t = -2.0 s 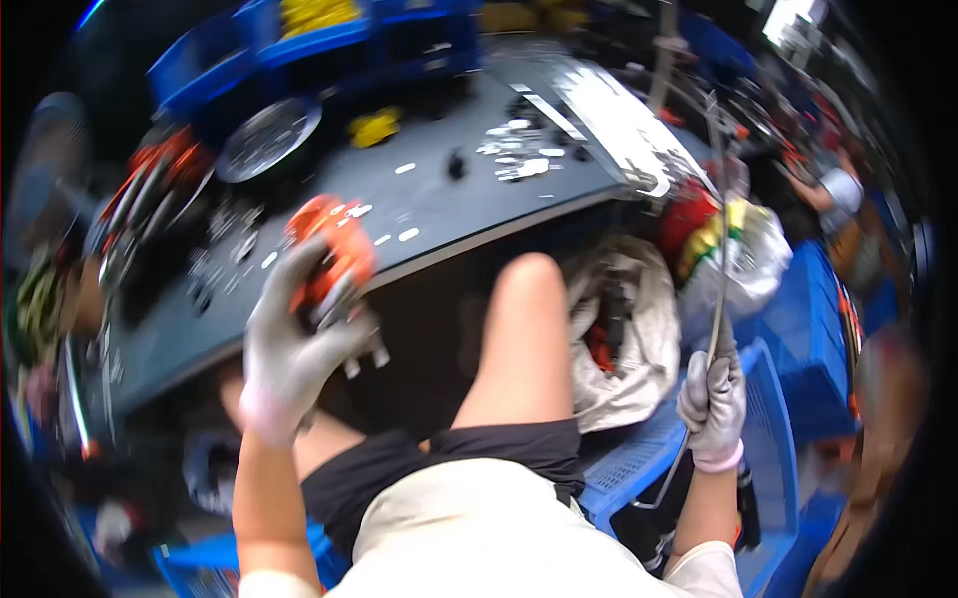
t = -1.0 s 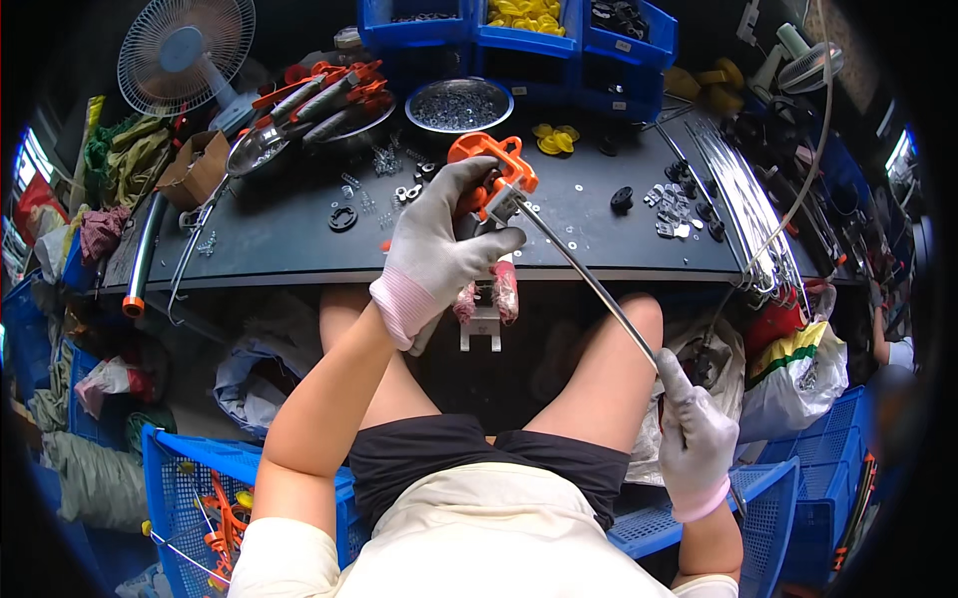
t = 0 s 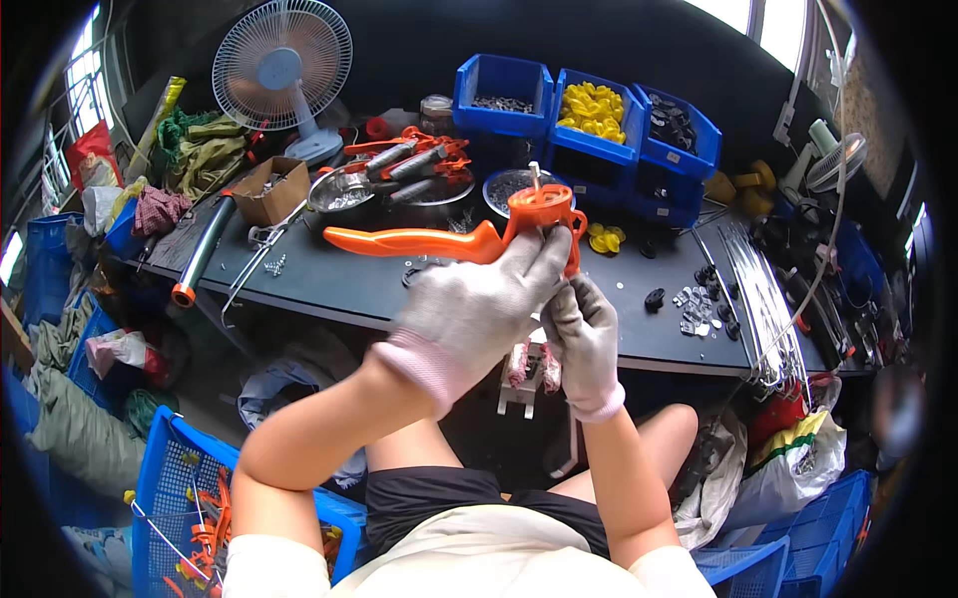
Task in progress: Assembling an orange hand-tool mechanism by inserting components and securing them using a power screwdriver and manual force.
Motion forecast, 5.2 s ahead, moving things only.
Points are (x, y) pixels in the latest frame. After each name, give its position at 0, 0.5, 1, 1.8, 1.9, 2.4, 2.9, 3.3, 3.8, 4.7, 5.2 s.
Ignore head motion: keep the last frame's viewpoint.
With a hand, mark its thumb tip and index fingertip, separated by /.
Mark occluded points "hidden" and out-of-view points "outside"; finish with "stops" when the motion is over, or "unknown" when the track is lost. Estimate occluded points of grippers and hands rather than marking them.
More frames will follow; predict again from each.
orange caulking gun handle: (524, 235) (563, 327) (534, 394) (539, 366) (537, 369) (537, 369) (537, 369) (537, 369) (537, 369) (537, 369) (533, 385)
hooked steel rod: (563, 336) (550, 297) (546, 319) (539, 353) (538, 352) (538, 352) hidden hidden hidden hidden (538, 365)
small coil spring: hidden hidden hidden hidden hidden hidden hidden (535, 365) (535, 343) (547, 348) (538, 365)
orange ring cap: hidden hidden hidden hidden hidden (764, 463) (594, 227) (579, 234) (647, 252) (627, 376) (570, 381)
black plastic ring: hidden hidden hidden hidden hidden hidden hidden hidden (609, 229) (593, 350) (538, 366)
left hand: (522, 312)/(550, 231) (558, 356)/(595, 271) (517, 422)/(551, 370) (501, 395)/(537, 368) (465, 328)/(501, 312) (398, 239)/(402, 234) (543, 374)/(547, 349) (528, 376)/(530, 347) (535, 357)/(537, 331) (546, 362)/(547, 340) (548, 400)/(535, 335)
right hand: (558, 286)/(542, 288) (547, 326)/(528, 325) (722, 419)/(713, 417) (673, 481)/(671, 475) (680, 481)/(678, 474) (763, 458)/(770, 449) (599, 222)/(595, 215) (575, 228)/(579, 225) (635, 241)/(616, 237) (605, 343)/(599, 348) (553, 362)/(556, 354)

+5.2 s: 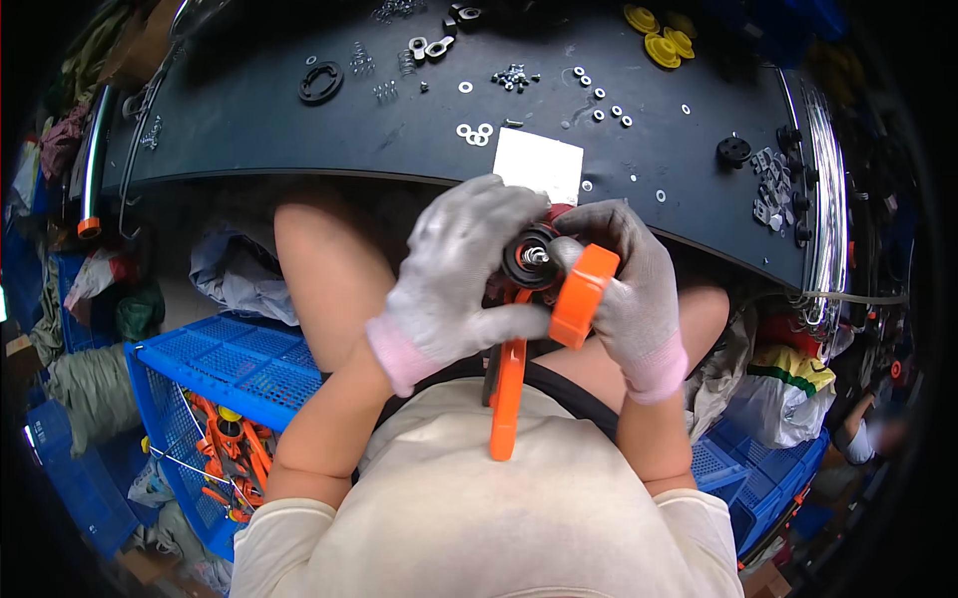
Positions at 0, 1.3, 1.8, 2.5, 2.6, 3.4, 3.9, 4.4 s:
orange caulking gun handle: (519, 302) (519, 313) (516, 315) (513, 312) (501, 315) (522, 303) (533, 311) (532, 307)
hooked steel rod: (533, 257) (533, 261) (531, 264) (520, 260) (507, 263) (539, 247) hidden hidden
orange ring cap: (584, 295) (540, 261) (534, 263) (528, 264) (514, 267) (546, 247) (551, 252) (550, 253)
black plastic ring: (533, 257) (534, 261) (531, 263) (521, 260) (508, 263) (539, 246) hidden hidden
black flanged nut: hidden hidden hidden hidden (797, 128) (590, 224) (553, 252) (553, 246)
left hand: (543, 320)/(533, 203) (554, 313)/(548, 215) (548, 311)/(551, 214) (526, 302)/(532, 213) (515, 305)/(520, 220) (556, 284)/(552, 195) (568, 288)/(556, 193) (571, 288)/(560, 194)
right hand: (560, 253)/(567, 235) (597, 308)/(598, 289) (555, 289)/(573, 264) (754, 207)/(754, 187) (794, 148)/(788, 140) (608, 238)/(598, 196) (602, 303)/(564, 275) (619, 279)/(557, 252)

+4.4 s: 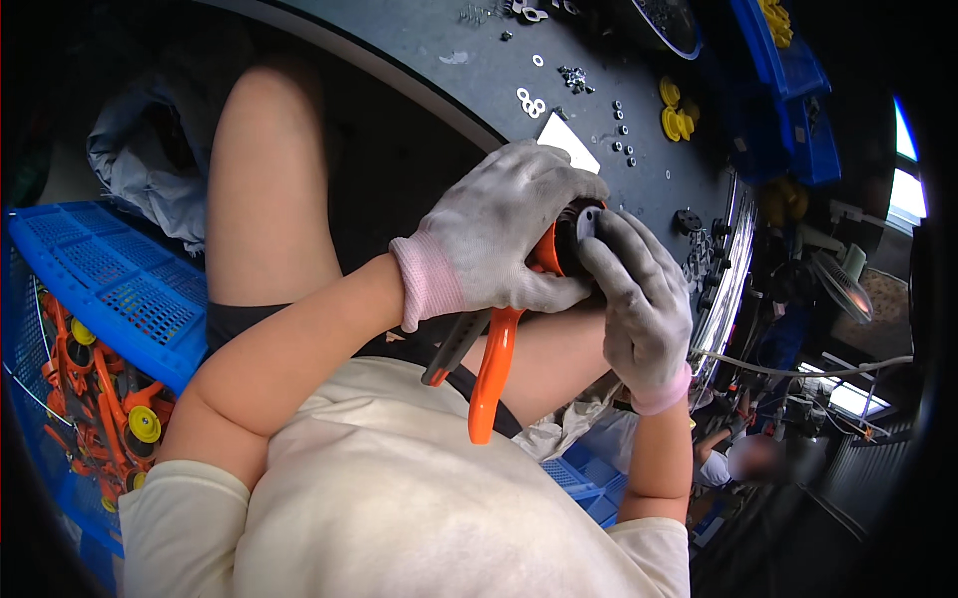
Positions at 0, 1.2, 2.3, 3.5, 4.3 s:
orange caulking gun handle: (524, 284) (517, 283) (517, 283) (492, 280) (506, 296)
black flanged nut: (584, 233) (585, 240) (585, 240) (558, 226) (574, 237)
black pneumatic screwdriver: hidden hidden hidden (689, 402) (745, 346)
left hand: (561, 278)/(597, 192) (460, 210)/(451, 158) (479, 248)/(486, 229) (546, 275)/(548, 169) (567, 285)/(583, 194)
right hand: (608, 283)/(585, 240) (553, 316)/(576, 267) (465, 315)/(476, 262) (729, 421)/(747, 357) (810, 368)/(805, 316)

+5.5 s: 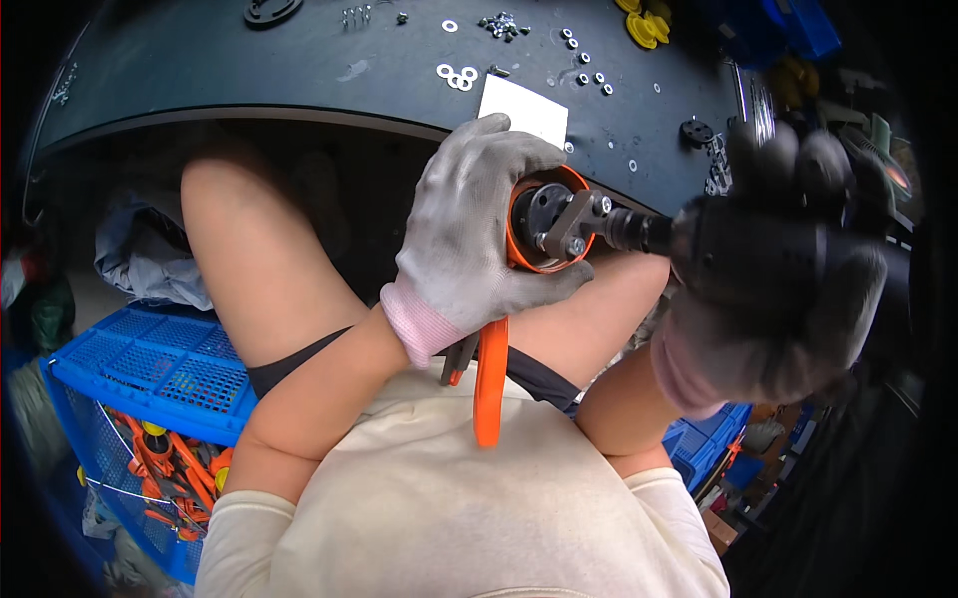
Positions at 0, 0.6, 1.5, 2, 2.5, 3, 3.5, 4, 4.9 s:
orange caulking gun handle: (501, 306) (503, 300) (471, 308) (468, 309) (465, 312) (463, 305) (471, 296) (484, 225) (484, 225)
orange ring cap: (549, 218) (550, 205) (547, 201) (546, 203) (542, 202) (540, 197) (547, 189) outside (677, 77)
black flanged nut: (546, 214) (545, 200) (541, 194) (541, 197) (538, 196) (534, 194) (545, 193) outside (742, 139)
black pneumatic screwdriver: (763, 251) (784, 181) (764, 145) (742, 105) (775, 125) (780, 128) (862, 237) (690, 268) (634, 288)
left hand: (552, 263)/(547, 158) (567, 250)/(549, 156) (567, 248)/(543, 151) (564, 245)/(542, 152) (560, 245)/(543, 151) (559, 241)/(537, 149) (566, 248)/(536, 134) (632, 4)/outside (681, 96)/(685, 62)
right hand: (869, 276)/(838, 135) (806, 137)/(783, 23) (812, 99)/(763, 13) (750, 3)/outside (814, 77)/outside (794, 89)/outside unknown

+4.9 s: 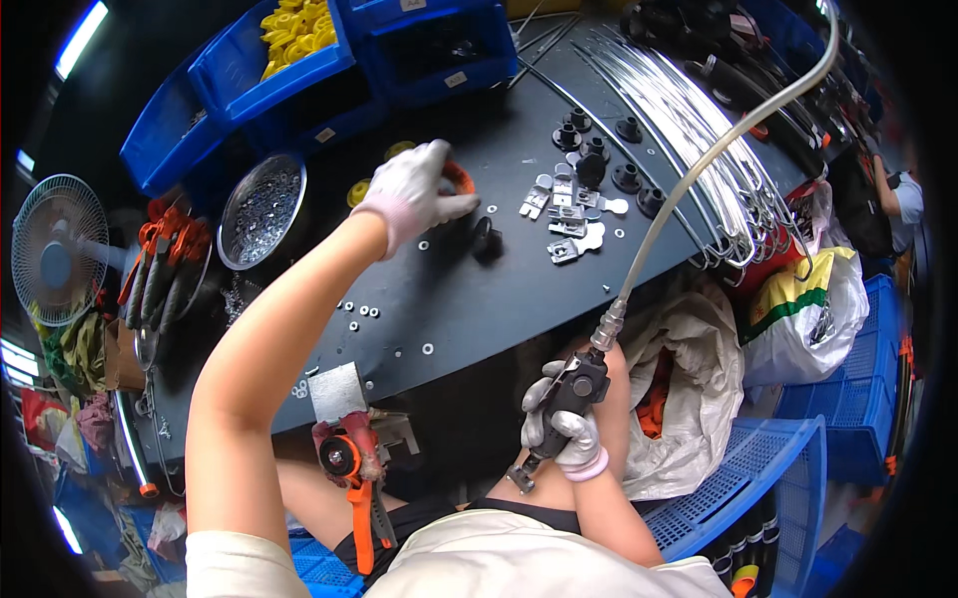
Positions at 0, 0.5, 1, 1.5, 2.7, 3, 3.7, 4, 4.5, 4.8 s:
orange ring cap: (454, 185) (442, 205) stops
black flanged nut: (467, 217) (573, 167) stops
black pneumatic screwdriver: (569, 401) (571, 406) (563, 384) (549, 377) (555, 385) (567, 374) (572, 398) (582, 377) (577, 375) (565, 392)
left hand: (467, 199)/(447, 164) (449, 175)/(447, 144) outside outside (420, 3)/outside (427, 7)/(433, 4) outside (431, 5)/outside outside (481, 119)/(472, 110)
right hand: (559, 420)/(546, 364) (564, 425)/(550, 369) (600, 349)/(552, 368) (586, 323)/(531, 343) (549, 377)/(533, 363) (562, 362)/(545, 349) (565, 419)/(548, 372) (618, 353)/(567, 368) (611, 340)/(555, 350) (568, 401)/(542, 356)

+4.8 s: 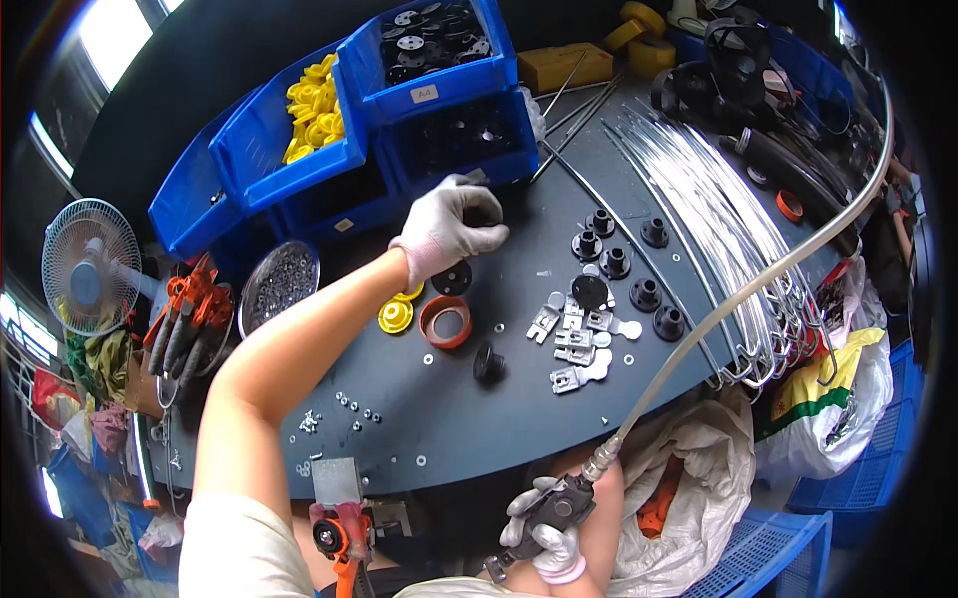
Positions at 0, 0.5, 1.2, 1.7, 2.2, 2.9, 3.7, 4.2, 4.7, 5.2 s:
orange ring cap: (446, 321) (446, 321) (446, 321) (446, 321) (464, 314) (314, 493) (367, 520) (363, 520) (364, 520) (349, 525)
black pneumatic screwdriver: (554, 513) (542, 511) (558, 512) (552, 509) (538, 511) (541, 514) (548, 510) (546, 512) (546, 509) (525, 513)
black flanged nut: (479, 217) (407, 336) (311, 510) (343, 457) (409, 419) (409, 419) (409, 419) (409, 419) (409, 419) (407, 403)
black flanged nut: (451, 277) (452, 323) (452, 323) (452, 323) (461, 314) (487, 335) stops
black flanged nut: hidden (484, 274) (503, 276) stops
left hand: (502, 232)/(494, 219) (471, 206)/(474, 189) (322, 533)/(304, 497) (348, 488)/(335, 462) (471, 329)/(463, 264) (326, 533)/(291, 448) (372, 562)/(331, 488) (366, 562)/(331, 489) (363, 556)/(332, 499) (411, 423)/(422, 400)
right hand: (552, 523)/(539, 474) (525, 527)/(528, 475) (551, 515)/(559, 464) (541, 518)/(552, 468) (522, 523)/(535, 471) (527, 523)/(539, 471) (532, 517)/(547, 465) (534, 518)/(547, 466) (531, 517)/(545, 465) (513, 523)/(525, 472)

